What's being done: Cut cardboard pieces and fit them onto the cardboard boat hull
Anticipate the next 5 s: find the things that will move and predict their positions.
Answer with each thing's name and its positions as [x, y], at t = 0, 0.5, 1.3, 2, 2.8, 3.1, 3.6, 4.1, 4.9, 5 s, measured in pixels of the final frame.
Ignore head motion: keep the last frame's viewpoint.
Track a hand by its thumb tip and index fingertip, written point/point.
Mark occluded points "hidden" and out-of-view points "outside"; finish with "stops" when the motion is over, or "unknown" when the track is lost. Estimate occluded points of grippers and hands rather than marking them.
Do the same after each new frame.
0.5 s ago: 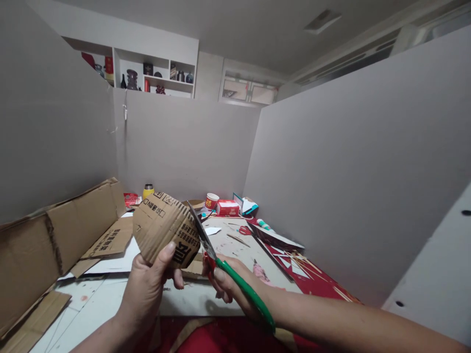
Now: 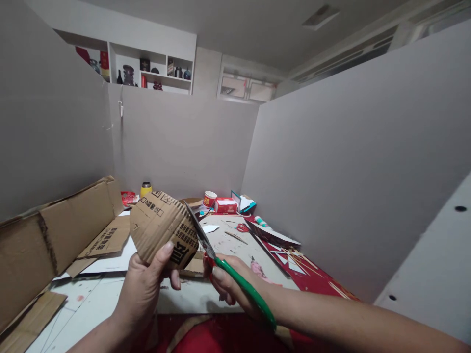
curved printed cardboard piece: [164, 227] [163, 228] [167, 231] [166, 231] [168, 231] [171, 225] [175, 218] [207, 222] [198, 241] [197, 242]
green-handled scissors: [216, 260] [218, 260] [220, 263] [218, 263] [221, 263] [240, 232] [272, 254] hidden hidden hidden
left hand: [176, 241]/[176, 252] [177, 240]/[179, 245] [179, 244]/[180, 255] [181, 244]/[180, 251] [180, 245]/[181, 249] [178, 245]/[179, 247] [177, 245]/[174, 239] [203, 245]/[200, 246] [194, 243]/[193, 240] [193, 245]/[191, 242]
right hand: [212, 270]/[214, 286] [208, 266]/[219, 283] [215, 271]/[207, 283] [213, 271]/[217, 287] [213, 270]/[224, 286] [231, 238]/[241, 251] [280, 259]/[286, 258] [240, 226]/[237, 203] [215, 242]/[207, 242] [214, 242]/[207, 242]

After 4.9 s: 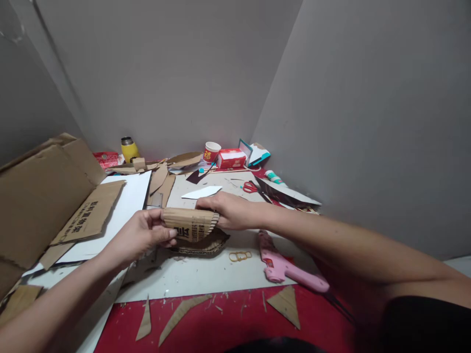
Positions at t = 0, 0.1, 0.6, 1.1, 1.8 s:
left hand: [181, 234]/[182, 224] [180, 234]/[179, 227] [179, 237]/[167, 227] [178, 234]/[168, 226] [178, 238]/[173, 230]

